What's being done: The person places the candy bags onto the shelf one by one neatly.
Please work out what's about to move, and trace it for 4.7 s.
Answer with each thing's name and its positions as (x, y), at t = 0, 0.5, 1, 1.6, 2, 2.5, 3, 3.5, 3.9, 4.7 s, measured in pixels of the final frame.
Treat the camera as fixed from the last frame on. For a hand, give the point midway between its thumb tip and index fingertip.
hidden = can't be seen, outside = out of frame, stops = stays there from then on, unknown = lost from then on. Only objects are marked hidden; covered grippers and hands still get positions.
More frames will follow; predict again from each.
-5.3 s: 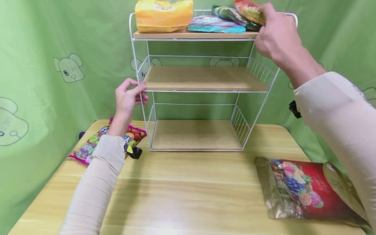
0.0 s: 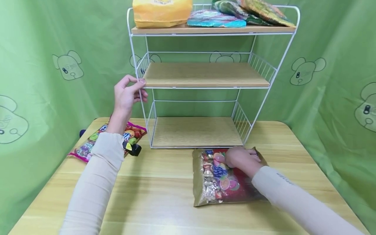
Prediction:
large red and gold fruit candy bag: (230, 177) (214, 177) (214, 177) (215, 177) (214, 177) (215, 177) (214, 180) (215, 181) (213, 177) (210, 175)
right hand: (238, 154) (223, 154) (218, 155) (232, 146) (242, 160) (242, 164) (238, 157) (228, 146) (217, 143) (217, 142)

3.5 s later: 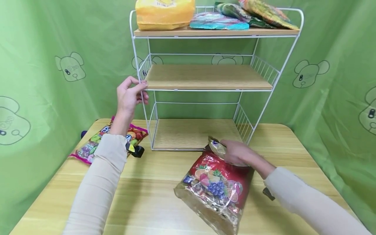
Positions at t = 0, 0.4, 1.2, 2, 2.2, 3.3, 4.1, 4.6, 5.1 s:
large red and gold fruit candy bag: (217, 184) (214, 180) (212, 178) (212, 178) stops
right hand: (230, 149) (218, 145) (219, 144) (237, 151) (235, 163) (230, 167) (230, 163) (227, 168) (229, 167)

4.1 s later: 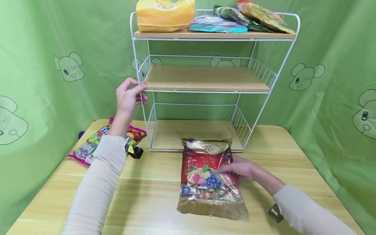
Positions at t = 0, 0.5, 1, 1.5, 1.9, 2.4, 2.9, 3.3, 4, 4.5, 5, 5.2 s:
large red and gold fruit candy bag: (210, 178) (209, 176) (211, 176) (210, 178) (207, 177) (205, 164) (209, 150) (212, 141) (220, 113) (228, 88) (219, 74) (218, 73)
right hand: (228, 164) (225, 169) (227, 168) (226, 171) (223, 169) (220, 155) (226, 141) (229, 127) unknown

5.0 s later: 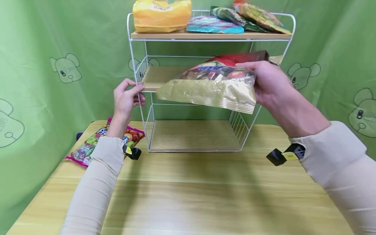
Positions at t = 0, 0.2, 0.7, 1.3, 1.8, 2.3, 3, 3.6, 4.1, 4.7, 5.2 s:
large red and gold fruit candy bag: (216, 74) (215, 73) (211, 76) stops
left hand: (152, 86) (152, 86) (152, 86) (152, 87) (152, 86) (152, 86) (152, 87) (152, 93) (159, 115) (159, 124) (159, 126)
right hand: (244, 65) (243, 66) (232, 70) (236, 73) (247, 57) (215, 81) (215, 84) stops

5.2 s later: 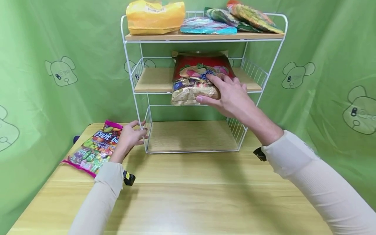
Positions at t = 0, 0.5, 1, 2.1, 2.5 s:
large red and gold fruit candy bag: (203, 77) (201, 77) (183, 76) (169, 72) (169, 71)
right hand: (211, 87) (207, 87) (187, 85) (171, 77) (170, 76)

